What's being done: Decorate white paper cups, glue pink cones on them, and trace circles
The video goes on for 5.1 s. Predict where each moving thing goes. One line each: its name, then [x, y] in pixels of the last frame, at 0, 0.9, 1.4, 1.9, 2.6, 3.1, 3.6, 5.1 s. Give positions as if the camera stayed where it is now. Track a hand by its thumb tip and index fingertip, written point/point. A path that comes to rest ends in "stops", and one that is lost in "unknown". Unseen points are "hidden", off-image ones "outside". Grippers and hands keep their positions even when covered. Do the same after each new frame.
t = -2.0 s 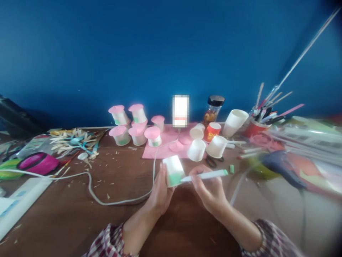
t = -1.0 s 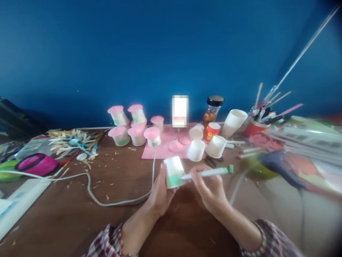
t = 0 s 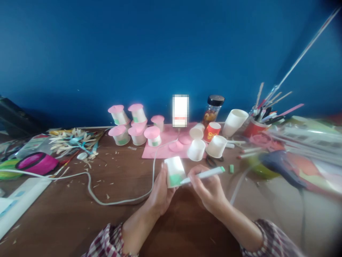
left hand: [167, 161]/[179, 164] [167, 167]/[172, 162] [166, 170]/[168, 162] unknown

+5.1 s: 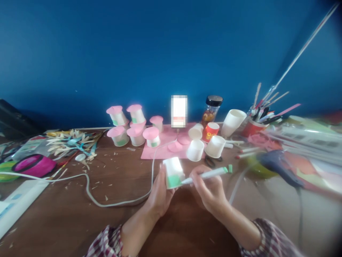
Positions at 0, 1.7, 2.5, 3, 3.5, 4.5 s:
white and green marker pen: [205, 176] [207, 175] [204, 176] [204, 176] [203, 179] [212, 177]
left hand: [165, 162]/[179, 164] [162, 164]/[174, 162] [162, 163]/[176, 162] [163, 163]/[176, 162] [164, 170]/[169, 164] [157, 162]/[172, 160]
right hand: [193, 173]/[194, 181] [195, 172]/[194, 179] [191, 174]/[192, 183] [192, 174]/[193, 182] [189, 179]/[190, 185] [199, 173]/[195, 169]

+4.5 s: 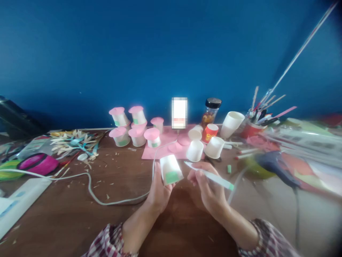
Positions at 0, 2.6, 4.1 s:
white paper cup with green patch: [171, 169] [178, 176] [175, 175]
white and green marker pen: [211, 176] [195, 175] [206, 177]
left hand: [157, 162]/[172, 159] [172, 157]/[183, 159] [167, 158]/[179, 164]
right hand: [198, 171]/[194, 168] [178, 198]/[192, 162] [193, 176]/[193, 176]

